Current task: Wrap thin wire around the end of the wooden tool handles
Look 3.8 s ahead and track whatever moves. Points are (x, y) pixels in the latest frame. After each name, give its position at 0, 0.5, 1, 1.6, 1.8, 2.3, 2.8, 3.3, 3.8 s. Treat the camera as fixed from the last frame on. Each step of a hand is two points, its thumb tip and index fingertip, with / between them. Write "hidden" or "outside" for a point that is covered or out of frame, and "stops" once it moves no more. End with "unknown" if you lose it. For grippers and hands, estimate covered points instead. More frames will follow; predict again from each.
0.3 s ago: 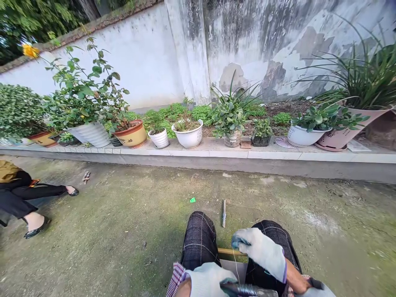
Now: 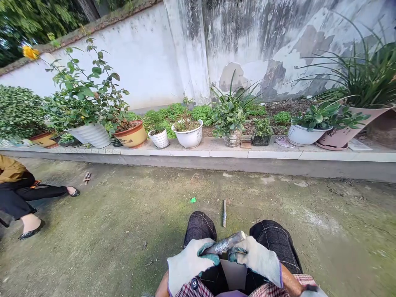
wire-wrapped wooden handle: (219, 247) (204, 211) (195, 199) (198, 204) (197, 204) (192, 204) (197, 205) (200, 207) (201, 209)
thin metal wire: (231, 253) (221, 229) (211, 205) (216, 219) (217, 224) (222, 223) (219, 224) (222, 229) (225, 230)
left hand: (218, 261)/(219, 258) (207, 225)/(207, 224) (197, 197)/(203, 194) (200, 204)/(209, 203) (198, 202)/(206, 203) (193, 204)/(203, 203) (199, 205)/(207, 205) (202, 208)/(211, 207) (202, 210)/(212, 209)
right hand: (232, 256)/(236, 260) (226, 235)/(227, 233) (221, 221)/(213, 207) (232, 209)/(225, 208) (222, 233)/(216, 231) (235, 228)/(233, 230) (228, 234)/(223, 230) (223, 239)/(224, 235) (228, 237)/(225, 232)

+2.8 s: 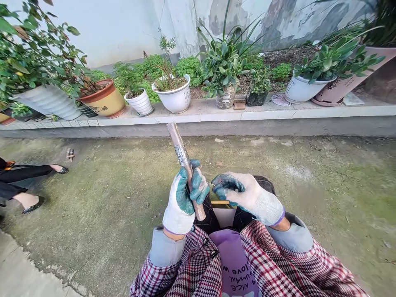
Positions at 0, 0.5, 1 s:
thin metal wire: (210, 184) (213, 188) (217, 189)

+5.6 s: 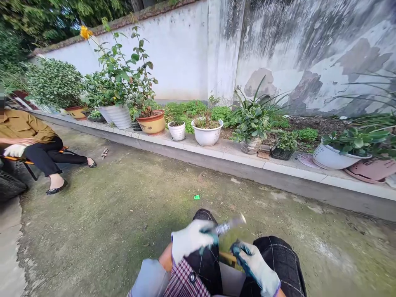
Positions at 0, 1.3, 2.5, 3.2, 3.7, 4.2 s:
wire-wrapped wooden handle: hidden (212, 214) (251, 154) (163, 184) (150, 181) hidden
wire-wrapped wooden handle: hidden hidden hidden (282, 226) (275, 228) (266, 223)
thin metal wire: hidden (222, 227) hidden (223, 196) (217, 200) (243, 235)
right hand: (232, 242)/(235, 251) (226, 239)/(228, 247) (224, 209)/(224, 203) (282, 214)/(273, 212) (277, 214)/(268, 216) (268, 217)/(259, 214)

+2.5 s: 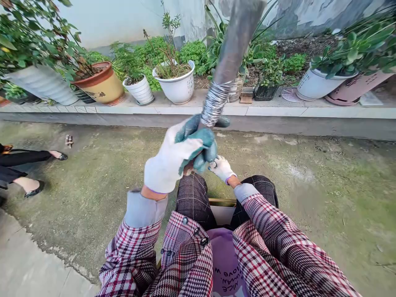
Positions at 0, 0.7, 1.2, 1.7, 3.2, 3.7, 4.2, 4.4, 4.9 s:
wire-wrapped wooden handle: (217, 99) (127, 167) (100, 170) hidden (207, 189) (182, 180) (217, 151) (212, 146) (176, 154)
wire-wrapped wooden handle: hidden (262, 174) (256, 178) (246, 180) (233, 191) (222, 177) (222, 170) (222, 168) (234, 164)
thin metal wire: hidden (200, 161) (193, 168) (224, 195) hidden (212, 230) (216, 176) (215, 173) (213, 166)
left hand: (209, 135)/(217, 127) (124, 163)/(135, 164) (105, 178)/(117, 172) unknown
right hand: (210, 168)/(210, 163) (263, 163)/(254, 162) (258, 165)/(250, 168) (248, 172)/(239, 171) (234, 183)/(233, 195) (220, 186)/(218, 171) (223, 167)/(222, 157) (223, 155)/(225, 159) (247, 128)/(246, 133)

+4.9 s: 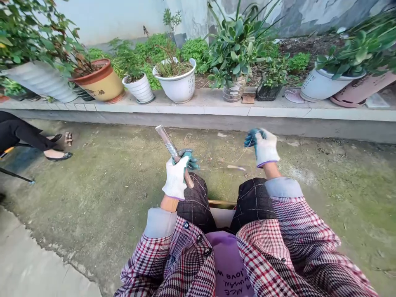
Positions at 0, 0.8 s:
wire-wrapped wooden handle: (175, 157) (195, 170)
wire-wrapped wooden handle: (236, 168) (210, 162)
left hand: (192, 155)/(189, 153) (199, 180)/(201, 178)

